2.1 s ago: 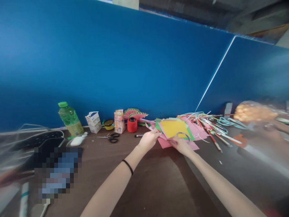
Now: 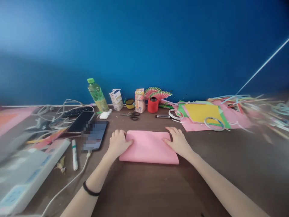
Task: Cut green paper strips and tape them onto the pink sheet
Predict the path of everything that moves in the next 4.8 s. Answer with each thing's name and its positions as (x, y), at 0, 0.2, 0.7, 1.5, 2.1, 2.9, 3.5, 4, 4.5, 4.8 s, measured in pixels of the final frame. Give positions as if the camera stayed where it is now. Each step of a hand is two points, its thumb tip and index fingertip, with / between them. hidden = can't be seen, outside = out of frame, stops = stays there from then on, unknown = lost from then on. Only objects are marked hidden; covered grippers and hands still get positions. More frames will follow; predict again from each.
pink paper sheet: (149, 147) (149, 147) (151, 150) (156, 146) (156, 146) (156, 145) (155, 145) (153, 146) stops
left hand: (131, 140)/(125, 135) (132, 138)/(129, 130) (135, 136)/(127, 128) (137, 134)/(137, 132) (137, 133)/(138, 132) (135, 132)/(138, 131) (136, 132)/(137, 131) (135, 132)/(135, 131) stops
right hand: (164, 138)/(165, 128) (164, 139)/(163, 134) (167, 140)/(167, 140) (172, 131)/(172, 124) (172, 131)/(173, 125) (173, 131)/(173, 127) (173, 130)/(173, 131) (173, 131)/(171, 133) (172, 131)/(169, 130) (172, 132)/(170, 130)

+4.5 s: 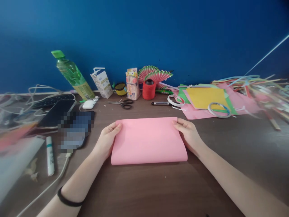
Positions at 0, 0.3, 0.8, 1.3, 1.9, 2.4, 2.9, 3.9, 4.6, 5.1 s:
pink paper sheet: (149, 141) (148, 141) (148, 141) (148, 141) (148, 141) (149, 141) (149, 142) (148, 131) (146, 130) (148, 131)
left hand: (124, 125)/(126, 123) (125, 126)/(125, 123) (125, 126)/(126, 123) (124, 125)/(126, 123) (125, 126)/(126, 123) (125, 126)/(127, 123) (124, 125)/(126, 128) (125, 119)/(128, 112) (126, 120)/(135, 117) (126, 119)/(135, 117)
right hand: (172, 122)/(169, 121) (172, 123)/(169, 121) (172, 123)/(168, 120) (172, 123)/(168, 121) (171, 123)/(167, 120) (171, 122)/(167, 121) (172, 124)/(173, 128) (166, 117)/(164, 113) (155, 137)/(143, 137) (156, 156)/(144, 147)

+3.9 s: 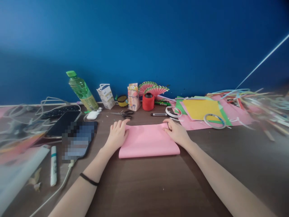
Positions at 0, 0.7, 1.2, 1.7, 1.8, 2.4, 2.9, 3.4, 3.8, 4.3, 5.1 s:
pink paper sheet: (148, 141) (146, 141) (148, 142) (147, 134) (146, 133) stops
left hand: (127, 129)/(129, 123) (128, 130)/(136, 127) (128, 129)/(136, 127) (129, 136)/(137, 127) (139, 150)/(148, 139) (146, 162)/(147, 147) (144, 160)/(146, 147) (145, 158)/(147, 148) (145, 158)/(148, 147) (145, 158)/(146, 147) (136, 160)/(140, 149)
right hand: (166, 128)/(163, 124) (155, 147)/(143, 147) (155, 167)/(144, 157) (150, 156)/(142, 148) (149, 156)/(143, 147) (151, 155)/(145, 144) (153, 156)/(145, 149) (156, 154)/(148, 149) (170, 153)/(160, 148) (172, 146)/(166, 144) (155, 143)/(150, 135)

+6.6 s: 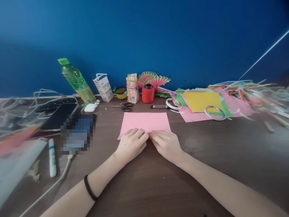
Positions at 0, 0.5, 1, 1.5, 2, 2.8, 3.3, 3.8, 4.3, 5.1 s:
pink paper sheet: (145, 125) (154, 117) (145, 123) (149, 122) (142, 120) (141, 121) (149, 146) (151, 141) (150, 138) (151, 143)
left hand: (143, 137)/(143, 139) (123, 129)/(125, 131) (144, 137)/(146, 137) (140, 136)/(142, 137) (131, 132)/(137, 133) (127, 131)/(134, 132) (129, 135)/(134, 135) (131, 133)/(140, 127) (128, 128)/(138, 122) (127, 125)/(126, 124)
right hand: (152, 137)/(148, 137) (163, 128)/(158, 128) (155, 135)/(150, 135) (155, 135)/(150, 134) (161, 130)/(157, 131) (174, 120)/(169, 120) (167, 123)/(163, 124) (165, 124)/(165, 131) (160, 127)/(169, 133) (160, 125)/(172, 132)

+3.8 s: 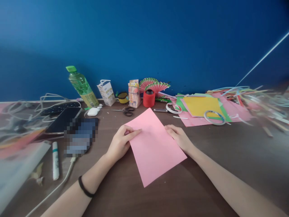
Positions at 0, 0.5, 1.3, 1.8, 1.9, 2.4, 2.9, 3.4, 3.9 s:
pink paper sheet: (153, 145) (152, 142) (152, 147) (159, 147) (161, 148) (149, 153) (150, 157) (151, 154) (150, 153)
left hand: (133, 136)/(142, 131) (130, 132)/(140, 126) (129, 129)/(128, 128) (131, 129)/(129, 129) (132, 129)/(129, 129) (125, 129)/(125, 129) (119, 123)/(123, 121) (142, 137)/(140, 125) (139, 136)/(146, 125)
right hand: (166, 128)/(166, 135) (162, 131)/(170, 137) (162, 129)/(173, 136) (167, 124)/(170, 133) (167, 123)/(169, 132) (171, 129)/(178, 130) (145, 146)/(139, 137) (152, 131)/(146, 126) (152, 130)/(148, 123)

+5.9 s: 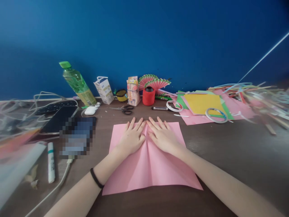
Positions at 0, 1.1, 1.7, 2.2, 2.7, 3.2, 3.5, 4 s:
pink paper sheet: (149, 154) (149, 149) (148, 149) (148, 150) (149, 149) (149, 150) (149, 150) (149, 146)

